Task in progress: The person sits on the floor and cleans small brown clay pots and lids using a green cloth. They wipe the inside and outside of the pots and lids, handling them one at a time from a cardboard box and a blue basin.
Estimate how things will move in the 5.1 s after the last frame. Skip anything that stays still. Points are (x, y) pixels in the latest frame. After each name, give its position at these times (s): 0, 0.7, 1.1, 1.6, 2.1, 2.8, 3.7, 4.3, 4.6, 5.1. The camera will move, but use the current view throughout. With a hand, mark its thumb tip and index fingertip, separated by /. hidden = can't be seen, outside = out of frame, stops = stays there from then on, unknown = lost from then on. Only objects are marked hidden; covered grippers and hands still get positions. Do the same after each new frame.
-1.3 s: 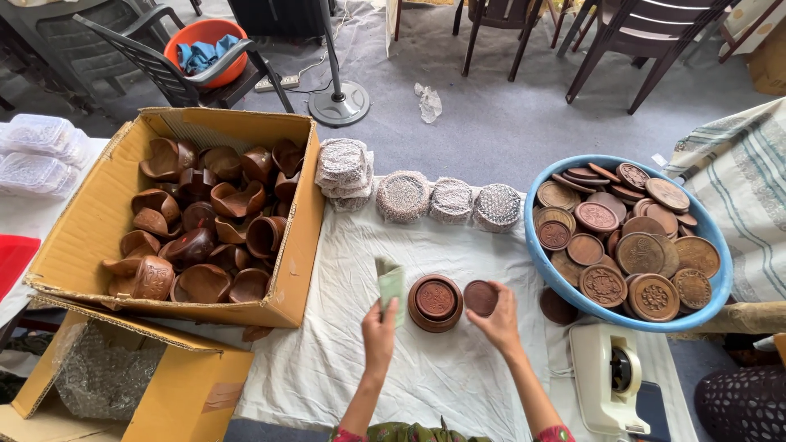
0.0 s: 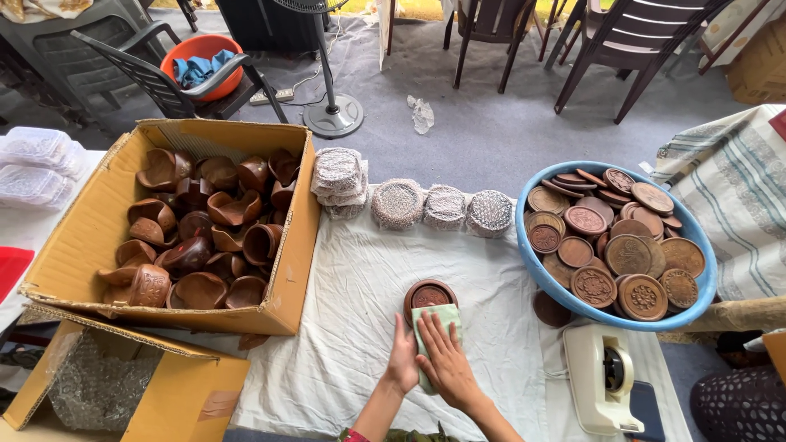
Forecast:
green cloth: (436, 329) (446, 372) (446, 364) (424, 329) (426, 324) (439, 365) (439, 319) (450, 313) (444, 320) (450, 317)
small round brown lid: hidden hidden (427, 340) hidden hidden (440, 324) hidden hidden hidden (430, 339)
left hand: (399, 317)/(432, 310) (465, 361)/(445, 306) (401, 312)/(432, 304) (402, 314)/(434, 304) (398, 316)/(435, 313) (433, 328)/(438, 296) (418, 321)/(456, 318) (430, 327)/(446, 304) (462, 357)/(450, 307) (405, 315)/(439, 306)
right hand: (417, 357)/(421, 319) (456, 328)/(445, 328) (442, 333)/(440, 330) (416, 354)/(411, 326) (412, 351)/(416, 317) (441, 330)/(436, 330) (435, 324)/(442, 294) (464, 312)/(448, 305) (458, 314)/(445, 308) (450, 324)/(456, 300)

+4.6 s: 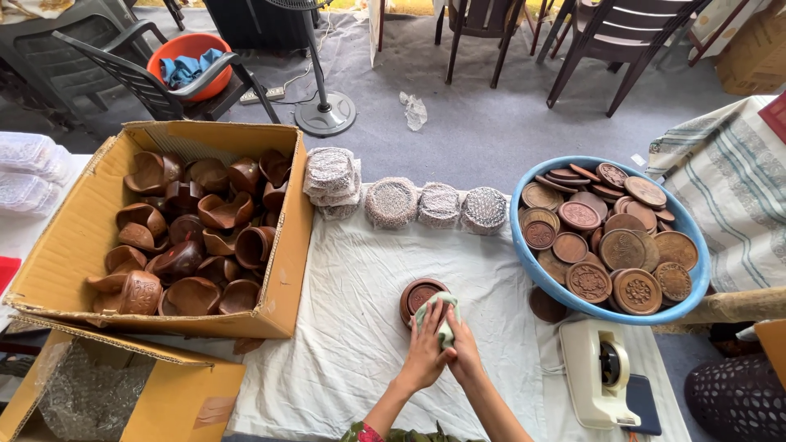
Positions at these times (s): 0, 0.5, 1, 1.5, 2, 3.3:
green cloth: (440, 317) (446, 314) (423, 324) (410, 331) (460, 342) (492, 340)
small round brown lid: hidden (426, 336) (432, 339) (437, 342) (443, 345) (429, 300)
left hand: (458, 354)/(445, 304) (401, 312)/(434, 303) (400, 317)/(437, 310) (466, 351)/(447, 300) (457, 369)/(447, 318) (437, 326)/(417, 284)
right hand: (454, 310)/(440, 305) (445, 321)/(451, 296) (419, 330)/(418, 301) (458, 328)/(432, 317) (457, 332)/(453, 326) (512, 333)/(504, 329)

